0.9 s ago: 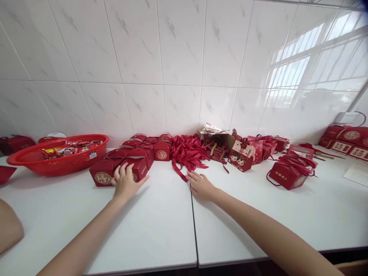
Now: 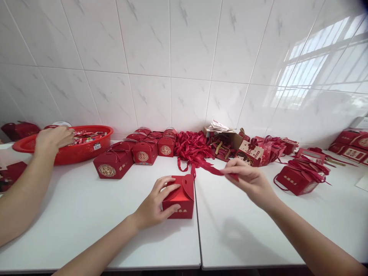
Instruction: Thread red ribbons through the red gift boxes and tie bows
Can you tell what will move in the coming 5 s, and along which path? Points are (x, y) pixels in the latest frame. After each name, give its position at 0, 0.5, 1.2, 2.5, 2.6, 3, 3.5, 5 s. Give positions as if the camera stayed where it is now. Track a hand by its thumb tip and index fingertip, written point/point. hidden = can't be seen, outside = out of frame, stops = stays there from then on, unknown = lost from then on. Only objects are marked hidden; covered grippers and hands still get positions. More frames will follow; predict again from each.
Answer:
red gift box: (179, 198) (186, 209) (186, 215) (187, 219) (189, 222) (190, 224) (193, 226) (192, 217)
red satin ribbon: (214, 170) (269, 194) (226, 242) (195, 220) (196, 223) (196, 223) (201, 223) (190, 200)
left hand: (175, 204)/(180, 187) (180, 209)/(187, 197) (192, 194)/(197, 195) (167, 193)/(164, 187) (168, 194)/(165, 188) (170, 196)/(166, 190) (170, 193)/(170, 191) (185, 198)/(177, 203)
right hand: (227, 176)/(220, 174) (322, 143)/(315, 125) (195, 189)/(196, 184) (186, 186)/(190, 195) (184, 189)/(187, 197) (182, 194)/(190, 200) (178, 196)/(183, 205) (205, 198)/(214, 210)

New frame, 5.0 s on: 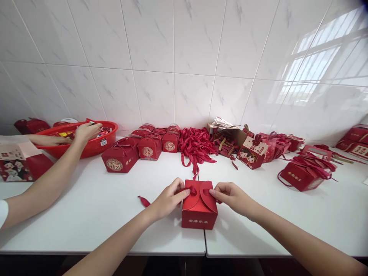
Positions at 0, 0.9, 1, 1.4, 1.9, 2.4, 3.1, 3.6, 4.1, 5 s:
red gift box: (199, 205) (210, 205) stops
red satin ribbon: (195, 192) (192, 189) (191, 189) (203, 186) (210, 184) (214, 183) (211, 181) (206, 190) (204, 187) (198, 163)
left hand: (190, 190)/(183, 194) (181, 213)/(188, 217) (183, 214)/(189, 205) (176, 190)/(176, 187) (180, 167)/(186, 167) (185, 149)/(189, 151) (194, 121)/(190, 118) (189, 132)/(187, 130) (189, 118)/(191, 119) (193, 145)/(192, 141)
right hand: (210, 190)/(218, 201) (232, 205)/(235, 218) (228, 215)/(220, 212) (233, 196)/(232, 184) (252, 171)/(252, 173) (254, 154)/(254, 151) (253, 125)/(247, 124) (245, 129)/(234, 136) (242, 120)/(233, 125) (215, 160)/(200, 160)

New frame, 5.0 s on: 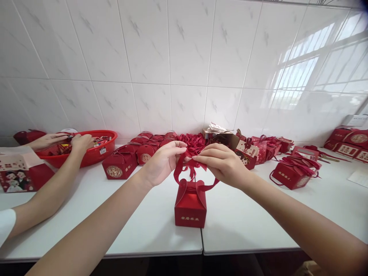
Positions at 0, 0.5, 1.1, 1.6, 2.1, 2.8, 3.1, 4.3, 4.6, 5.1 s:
red gift box: (190, 205) (190, 205) (189, 204) (192, 208) (193, 203) (192, 213) (192, 207) (256, 185) (279, 178) (279, 178)
red gift box: (119, 165) (119, 165) (119, 165) (119, 165) (119, 165) (119, 165) (119, 165) (119, 165) (124, 164) (161, 191)
red satin ribbon: (191, 165) (191, 174) (189, 191) (191, 196) (192, 187) (194, 192) (193, 190) (258, 170) (282, 166) (282, 166)
left hand: (186, 150)/(186, 146) (149, 167)/(155, 156) (183, 187)/(176, 189) (170, 207)/(169, 210) (190, 186)/(195, 190) (186, 190)/(187, 194) (180, 189)/(178, 194) (130, 162)/(106, 150) (129, 165)/(114, 160) (158, 198)/(147, 172)
right hand: (205, 161)/(192, 162) (231, 167)/(233, 174) (201, 186)/(197, 183) (214, 196)/(221, 205) (194, 187)/(197, 194) (206, 199)/(208, 197) (209, 195)/(212, 195) (252, 183)/(251, 169) (231, 198)/(226, 180) (208, 202)/(202, 185)

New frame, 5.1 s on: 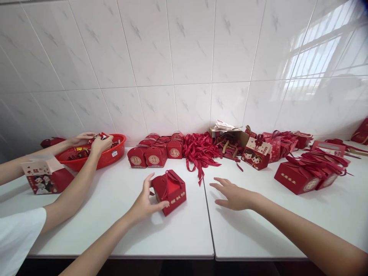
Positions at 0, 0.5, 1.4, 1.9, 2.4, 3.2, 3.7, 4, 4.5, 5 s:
red gift box: (169, 192) (195, 206) (194, 207) (191, 207) (189, 203) (190, 202) stops
red satin ribbon: hidden hidden (200, 167) (206, 165) (211, 163) (291, 168) (257, 226) (242, 226) (239, 224) (230, 215)
left hand: (167, 199)/(154, 174) (189, 221)/(182, 184) (188, 220)/(181, 181) (183, 219)/(180, 184) (181, 215)/(178, 182) (183, 212)/(177, 178) (190, 196)/(193, 182) (190, 194)/(194, 192) (192, 189)/(196, 185) (189, 175)/(190, 179)
right hand: (218, 204)/(211, 186) (198, 202)/(194, 181) (204, 185)/(197, 182) unknown

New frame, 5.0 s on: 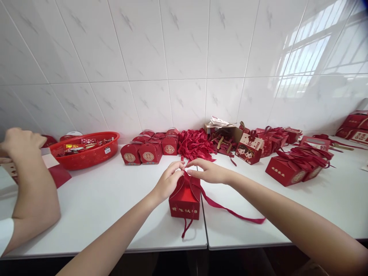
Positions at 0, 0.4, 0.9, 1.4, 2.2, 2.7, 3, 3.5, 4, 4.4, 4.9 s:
red gift box: (185, 198) (184, 197) (189, 199) (190, 202) (191, 201) (191, 200) (192, 201) (200, 201) stops
red satin ribbon: (221, 207) (201, 173) (201, 200) (202, 203) (178, 186) (191, 187) (193, 189) (197, 185) (197, 187) (198, 183) (196, 179)
left hand: (183, 171)/(184, 174) (181, 188)/(177, 181) (173, 187)/(172, 184) (177, 187)/(175, 184) (153, 183)/(153, 186) (176, 178)/(168, 193) (177, 187)/(162, 194) (169, 189)/(165, 197) (179, 200)/(180, 198) (164, 178)/(169, 184) (171, 149)/(174, 149)
right hand: (187, 174)/(186, 171) (223, 126)/(221, 134) (185, 173)/(188, 177) (182, 183)/(186, 186) (202, 178)/(207, 185) (205, 184)/(216, 190) (217, 188)/(232, 192) (229, 179)/(233, 178) (219, 206)/(211, 193) (221, 180)/(219, 169) (222, 149)/(220, 148)

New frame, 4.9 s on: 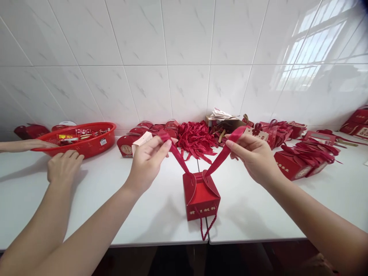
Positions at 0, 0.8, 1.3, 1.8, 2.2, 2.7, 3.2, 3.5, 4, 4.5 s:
red gift box: (201, 197) (201, 197) (201, 197) (202, 198) (201, 198) (201, 197) (201, 203) (198, 204) (194, 205) (198, 204)
red satin ribbon: (199, 175) (203, 147) (198, 153) (200, 176) (200, 184) (200, 185) (198, 181) (197, 182) (199, 187) (196, 189)
left hand: (171, 141)/(174, 141) (202, 128)/(202, 143) (188, 134)/(189, 154) (143, 176)/(134, 190) (179, 183)/(174, 186) (178, 184)/(176, 189) (194, 183)/(200, 182) (191, 185)/(200, 183) (195, 190)/(202, 194) (180, 194)/(183, 196)
right hand: (229, 141)/(226, 141) (208, 128)/(206, 131) (210, 148)/(198, 149) (250, 162)/(247, 165) (221, 170)/(216, 172) (221, 185)/(230, 193) (202, 179)/(205, 186) (196, 186)/(199, 190) (204, 194)/(208, 191) (207, 192)/(210, 191)

